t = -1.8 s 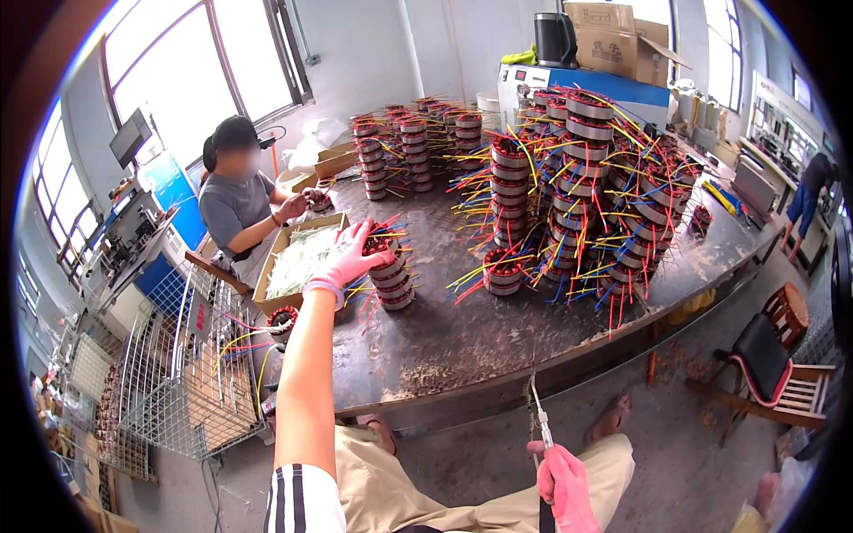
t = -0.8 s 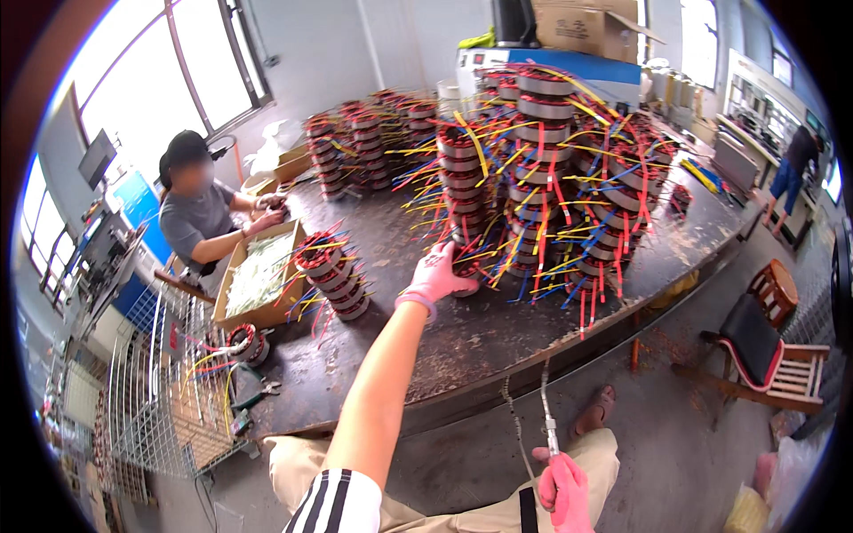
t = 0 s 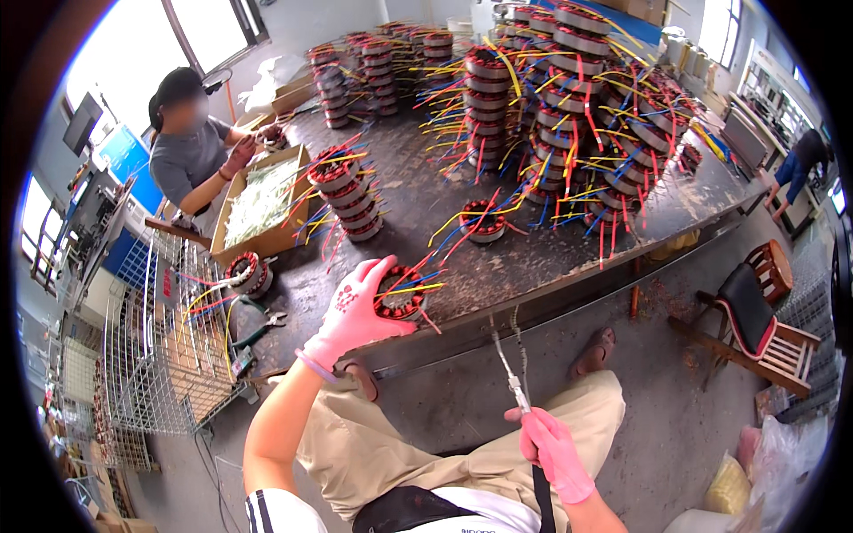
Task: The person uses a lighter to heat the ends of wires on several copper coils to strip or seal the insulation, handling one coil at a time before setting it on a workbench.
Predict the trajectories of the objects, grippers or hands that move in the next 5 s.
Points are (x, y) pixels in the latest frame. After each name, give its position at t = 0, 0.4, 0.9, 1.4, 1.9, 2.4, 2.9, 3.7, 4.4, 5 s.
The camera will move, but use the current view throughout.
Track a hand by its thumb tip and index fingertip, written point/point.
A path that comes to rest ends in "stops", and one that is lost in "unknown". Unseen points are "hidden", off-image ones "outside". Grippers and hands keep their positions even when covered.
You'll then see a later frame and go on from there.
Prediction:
gas torch with thin metal nozzle: (520, 396) (474, 400) (498, 384) (508, 388) (510, 395) (478, 400) (465, 402) (460, 399) stops
copper coil stator with colored wires: (397, 294) (377, 314) (378, 320) (384, 319) (379, 310) stops
left hand: (409, 327)/(393, 254) (384, 342)/(371, 279) (407, 294)/(404, 287) (414, 300)/(419, 299) (401, 321)/(393, 262) (383, 337)/(375, 276) (379, 342)/(373, 280) stops
right hand: (529, 415)/(509, 416) (483, 418)/(468, 418) (504, 402)/(487, 403) (515, 406)/(497, 407) (516, 408)/(501, 414) (486, 419)/(473, 420) (471, 419)/(456, 420) (467, 417)/(451, 421) stops

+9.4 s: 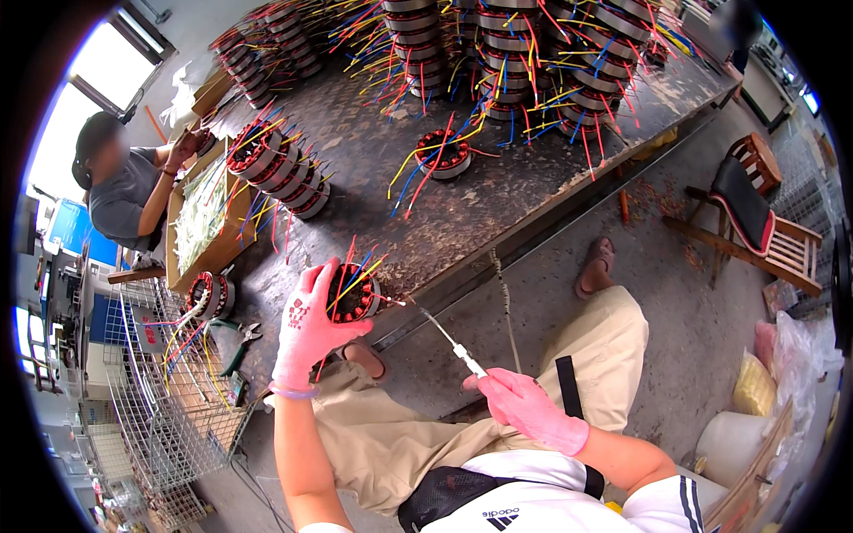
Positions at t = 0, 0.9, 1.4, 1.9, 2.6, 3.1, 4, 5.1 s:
gas torch with thin metal nozzle: (469, 360) (460, 361) (463, 361) (461, 361) (463, 361) (522, 324) (479, 354) (463, 355)
left hand: (364, 328)/(332, 258) (365, 326)/(332, 257) (365, 325)/(333, 258) (364, 325)/(334, 258) (367, 325)/(334, 258) (370, 352)/(334, 266) (362, 335)/(348, 264) (359, 331)/(341, 260)
right hand: (483, 380)/(466, 391) (473, 380)/(458, 388) (475, 381)/(461, 392) (473, 382)/(461, 393) (475, 380)/(461, 393) (537, 345)/(517, 349) (494, 375)/(479, 376) (477, 373)/(462, 379)

